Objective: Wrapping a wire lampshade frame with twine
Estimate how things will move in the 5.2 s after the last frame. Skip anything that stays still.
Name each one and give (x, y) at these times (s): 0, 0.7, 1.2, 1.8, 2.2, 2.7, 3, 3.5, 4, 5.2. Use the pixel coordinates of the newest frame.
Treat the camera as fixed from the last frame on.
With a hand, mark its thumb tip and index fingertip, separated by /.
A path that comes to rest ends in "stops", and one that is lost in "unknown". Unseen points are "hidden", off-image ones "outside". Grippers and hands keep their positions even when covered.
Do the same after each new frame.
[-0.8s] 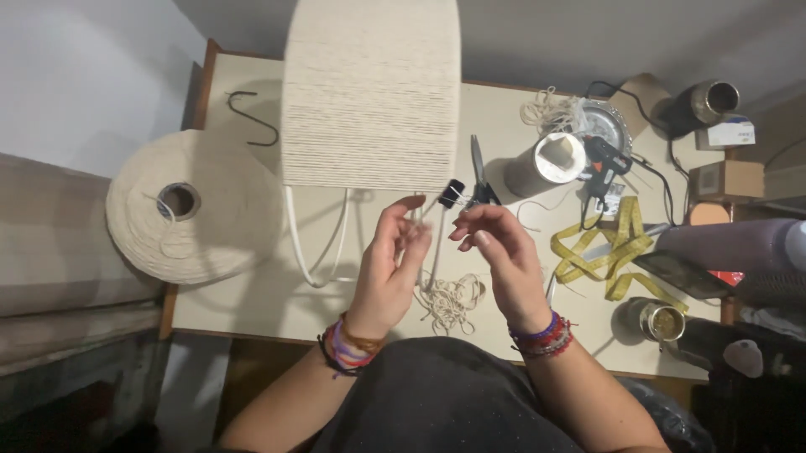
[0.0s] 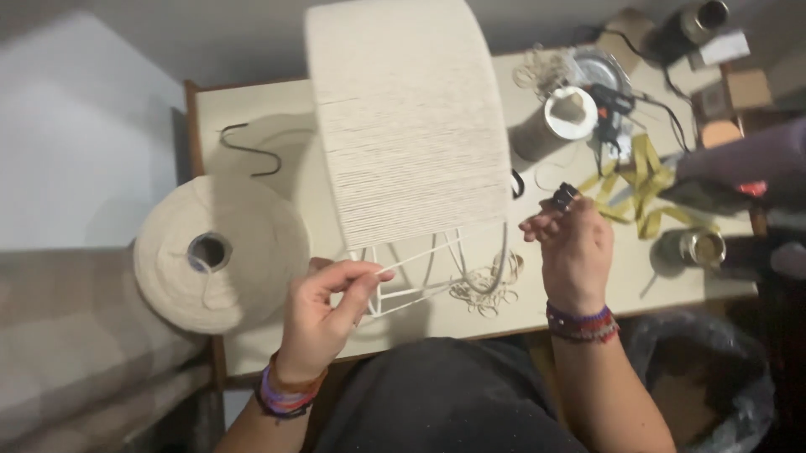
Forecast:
twine-wrapped wire lampshade frame: (413, 157) (400, 152) (403, 150) (411, 144) (414, 134) (409, 143) (404, 136) (404, 145) (401, 156) (411, 169)
black binder clip: (564, 198) (511, 208) (486, 213) (486, 213) (486, 213) (486, 213) (486, 213) hidden hidden hidden
loose length of cream twine: (422, 255) (428, 255) (418, 245) (422, 223) (434, 215) (433, 221) (438, 215) (414, 270) (447, 292) (433, 300)
left hand: (376, 277)/(391, 275) (363, 282)/(373, 279) (327, 274)/(327, 272) (385, 222)/(386, 225) (409, 226)/(413, 220) (344, 255)/(345, 241) (344, 258)/(346, 269) (398, 275)/(420, 284) (346, 286)/(357, 309) (364, 237)/(369, 245)
right hand: (585, 197)/(552, 213) (522, 202)/(503, 202) (502, 243)/(486, 269) (511, 255)/(450, 211) (502, 220)/(445, 210) (527, 207)/(516, 222) (531, 195)/(512, 210) (408, 311)/(392, 295) (598, 265)/(614, 301) (497, 262)/(464, 252)

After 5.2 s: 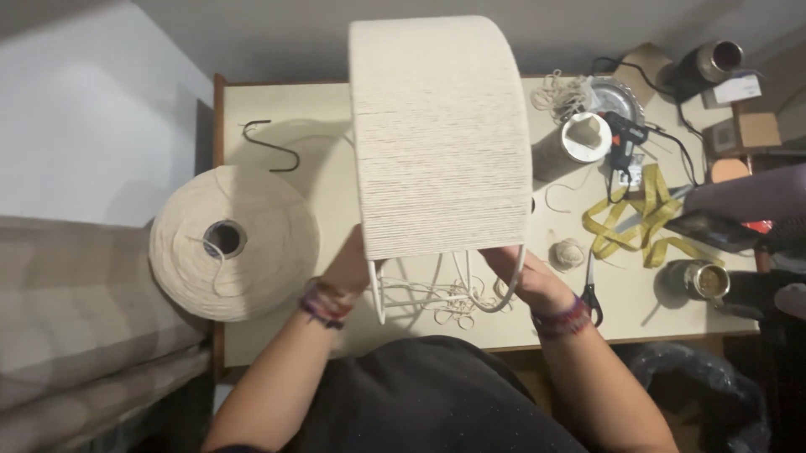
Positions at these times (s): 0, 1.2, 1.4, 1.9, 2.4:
loose length of cream twine: (447, 298) (449, 292) (450, 293) (431, 283) (453, 301)
left hand: (387, 229)/(391, 237) (392, 272)/(363, 272) (391, 274)/(371, 290) (414, 286)/(438, 292) (379, 286)/(389, 310)
right hand: (516, 265)/(482, 254) (559, 221)/(535, 244) (564, 211)/(550, 226) (435, 319)/(414, 293) (592, 285)/(601, 311)

